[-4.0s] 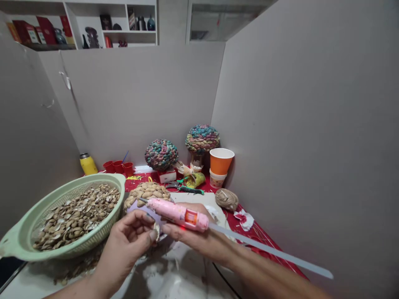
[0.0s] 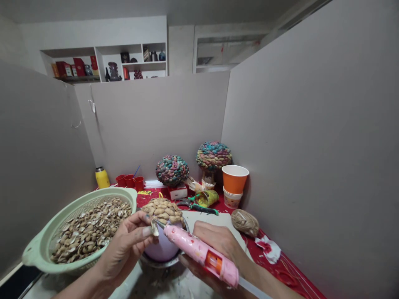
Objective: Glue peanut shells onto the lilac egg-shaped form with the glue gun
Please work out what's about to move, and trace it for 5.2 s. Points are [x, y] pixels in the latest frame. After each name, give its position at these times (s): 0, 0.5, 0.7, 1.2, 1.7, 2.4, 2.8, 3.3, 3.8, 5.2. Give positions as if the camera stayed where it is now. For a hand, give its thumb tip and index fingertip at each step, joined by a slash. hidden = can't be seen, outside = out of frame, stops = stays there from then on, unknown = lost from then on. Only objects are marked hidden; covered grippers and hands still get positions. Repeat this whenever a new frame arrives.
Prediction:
peanut shell: [154, 228] [154, 227] [153, 227] [151, 225] [150, 224] stops
left hand: [153, 230]/[150, 224] [152, 228]/[149, 223] [152, 228]/[148, 222] [149, 226]/[147, 219] [149, 225]/[146, 217] [147, 224]/[144, 215] [148, 222]/[144, 213] [151, 226]/[145, 214] [154, 230]/[146, 216] [151, 221]/[144, 209]

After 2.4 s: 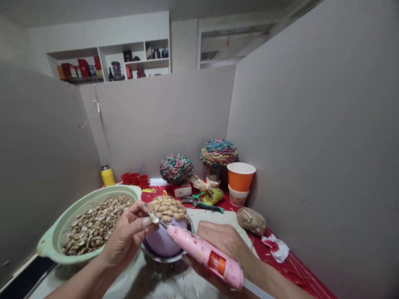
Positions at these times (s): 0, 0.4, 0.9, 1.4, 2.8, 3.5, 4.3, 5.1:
pink hot glue gun: [204, 253] [204, 254] [204, 255] [202, 255] [199, 253] [201, 234] [204, 215] [204, 216]
peanut shell: [153, 218] [153, 216] [154, 218] [155, 220] [155, 218] [135, 209] [148, 216] [150, 216]
left hand: [152, 220]/[148, 212] [152, 218]/[148, 209] [155, 222]/[149, 210] [158, 226]/[151, 213] [156, 217]/[148, 206] [134, 210]/[127, 202] [150, 222]/[150, 225] [150, 222]/[153, 225]

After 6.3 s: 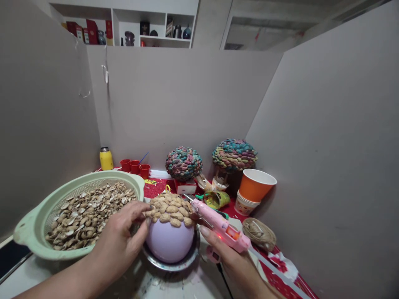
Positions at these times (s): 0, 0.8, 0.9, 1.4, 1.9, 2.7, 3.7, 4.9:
pink hot glue gun: [221, 227] [220, 227] [221, 227] [222, 227] [223, 228] [222, 228] [236, 217] [233, 271]
left hand: [146, 218]/[153, 212] [145, 228]/[151, 194] [145, 228]/[154, 189] [152, 228]/[164, 190] [155, 226]/[164, 191] [156, 228]/[165, 191] [157, 223]/[162, 189] [154, 227]/[164, 193]
right hand: [201, 225]/[200, 235] [201, 227]/[207, 243] [202, 229]/[207, 242] [204, 230]/[211, 245] [204, 231]/[212, 249] [202, 235]/[208, 244] [221, 226]/[224, 228] [155, 217]/[155, 224]

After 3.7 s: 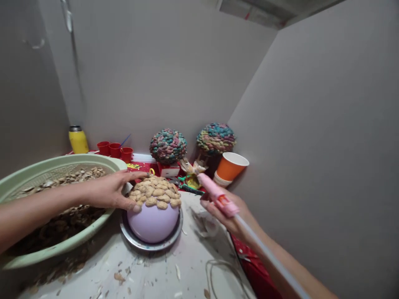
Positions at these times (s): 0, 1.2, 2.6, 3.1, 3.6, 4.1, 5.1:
pink hot glue gun: [217, 197] [222, 252] [222, 252] [222, 252] [222, 252] [222, 252] [198, 233]
left hand: [140, 210]/[146, 174] [138, 213]/[148, 177] [115, 186]/[129, 172] outside unknown
right hand: [202, 206]/[205, 207] [139, 203]/[139, 211] [138, 206]/[139, 207] [199, 203]/[203, 215] [207, 229]/[205, 230] outside [209, 239]/[193, 210]

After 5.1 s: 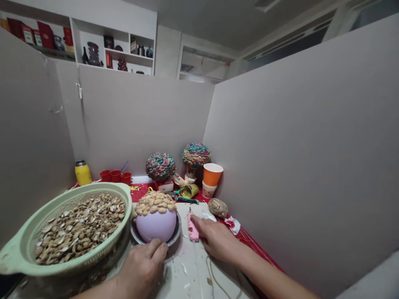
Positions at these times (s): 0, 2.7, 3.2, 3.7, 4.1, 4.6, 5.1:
pink hot glue gun: [194, 228] [203, 195] [203, 195] [204, 194] [202, 195] stops
left hand: [154, 256]/[167, 247] [130, 294]/[141, 278] [129, 290]/[131, 294] [92, 197]/[84, 210] [80, 203]/[78, 201] [96, 185]/[95, 187] [88, 204]/[89, 203]
right hand: [207, 239]/[191, 216] [191, 199]/[192, 206] [191, 199]/[191, 206] [190, 199]/[190, 203] [190, 203]/[191, 203] stops

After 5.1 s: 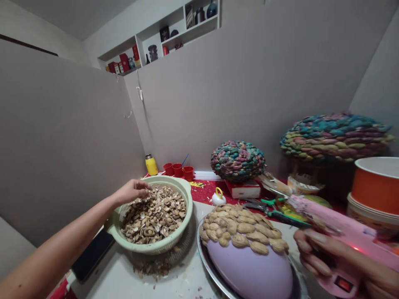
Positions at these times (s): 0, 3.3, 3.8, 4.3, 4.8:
pink hot glue gun: [350, 239] hidden [380, 260] outside outside
peanut shell: hidden hidden [180, 209] [270, 284] outside
left hand: [151, 193]/[152, 192] [172, 218]/[176, 218] [187, 211]/[183, 204] outside/[263, 274] outside

